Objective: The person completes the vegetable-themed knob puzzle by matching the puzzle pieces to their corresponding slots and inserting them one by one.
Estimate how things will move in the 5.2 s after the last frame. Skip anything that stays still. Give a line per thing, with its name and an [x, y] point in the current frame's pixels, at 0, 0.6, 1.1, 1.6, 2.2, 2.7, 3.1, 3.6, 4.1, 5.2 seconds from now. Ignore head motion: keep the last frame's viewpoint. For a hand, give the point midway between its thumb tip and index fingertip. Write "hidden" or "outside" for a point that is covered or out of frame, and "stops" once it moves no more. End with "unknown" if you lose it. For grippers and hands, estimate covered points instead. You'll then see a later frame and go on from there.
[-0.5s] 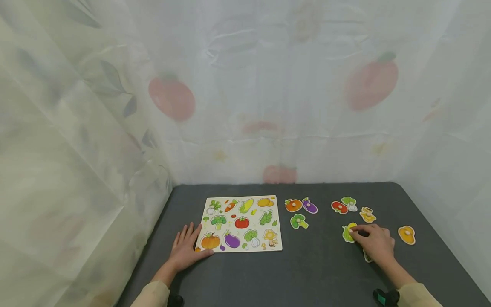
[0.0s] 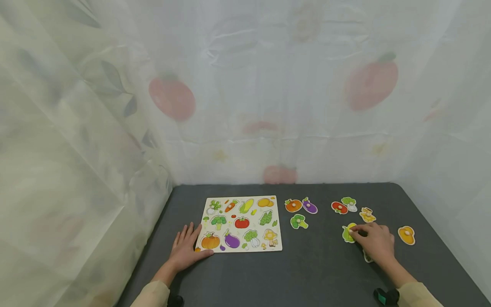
yellow and green corn puzzle piece: [350, 232] [333, 219] [287, 207] [260, 204] [248, 206] stops
right hand: [348, 234] [330, 221] [284, 207] [255, 203] [244, 204] [241, 205] [241, 205] [241, 205] [241, 205] [270, 187]

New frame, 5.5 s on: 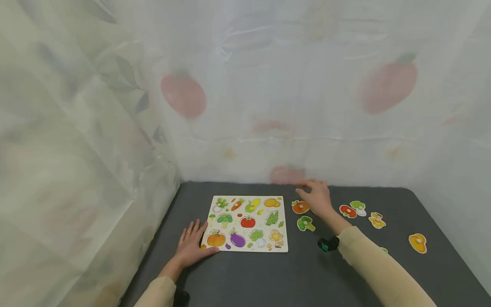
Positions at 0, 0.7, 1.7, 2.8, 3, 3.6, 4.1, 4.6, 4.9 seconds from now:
right hand: [292, 188] [334, 202] [402, 226] [420, 241] stops

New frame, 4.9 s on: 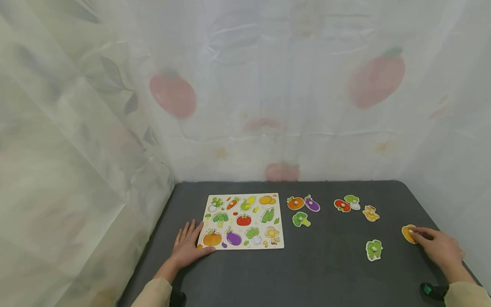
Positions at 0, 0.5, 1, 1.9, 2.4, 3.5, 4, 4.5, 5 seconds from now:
orange-yellow potato puzzle piece: [410, 234] [411, 234] [407, 231] [344, 209] [299, 197] [267, 200] stops
right hand: [412, 233] [413, 233] [409, 231] [344, 209] [296, 198] [264, 200] stops

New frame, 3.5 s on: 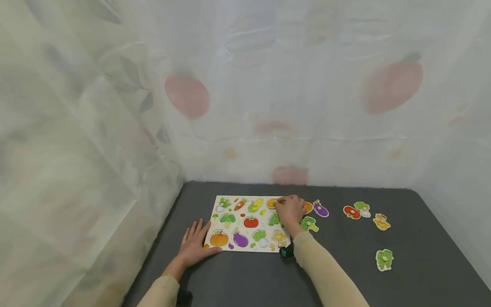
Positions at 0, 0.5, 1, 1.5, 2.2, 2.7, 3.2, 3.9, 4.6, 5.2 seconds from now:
right hand: [271, 203] [271, 203] [271, 203] [271, 203] [280, 199] [291, 197] [302, 203] [307, 222] stops

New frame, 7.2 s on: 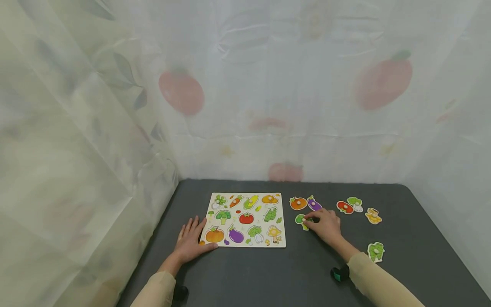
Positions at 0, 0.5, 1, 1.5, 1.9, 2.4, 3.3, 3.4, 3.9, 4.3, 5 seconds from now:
green broccoli puzzle piece: [303, 221] [303, 221] [303, 220] [286, 211] [257, 208] [237, 211] [227, 215] stops
right hand: [300, 221] [299, 222] [299, 221] [282, 212] [252, 209] [231, 212] [222, 216] [221, 217] [220, 216] stops

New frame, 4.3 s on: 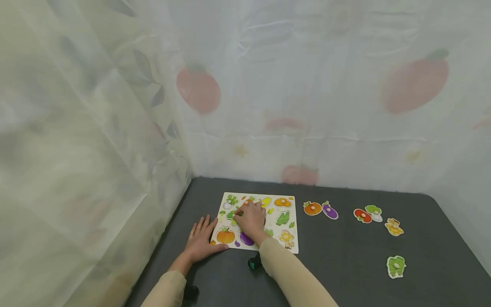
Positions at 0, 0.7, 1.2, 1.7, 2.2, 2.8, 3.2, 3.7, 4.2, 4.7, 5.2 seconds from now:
right hand: [229, 217] [228, 217] [228, 217] [229, 216] [243, 204] [263, 203] [288, 201] [327, 208] [357, 211] [361, 217] [361, 217]

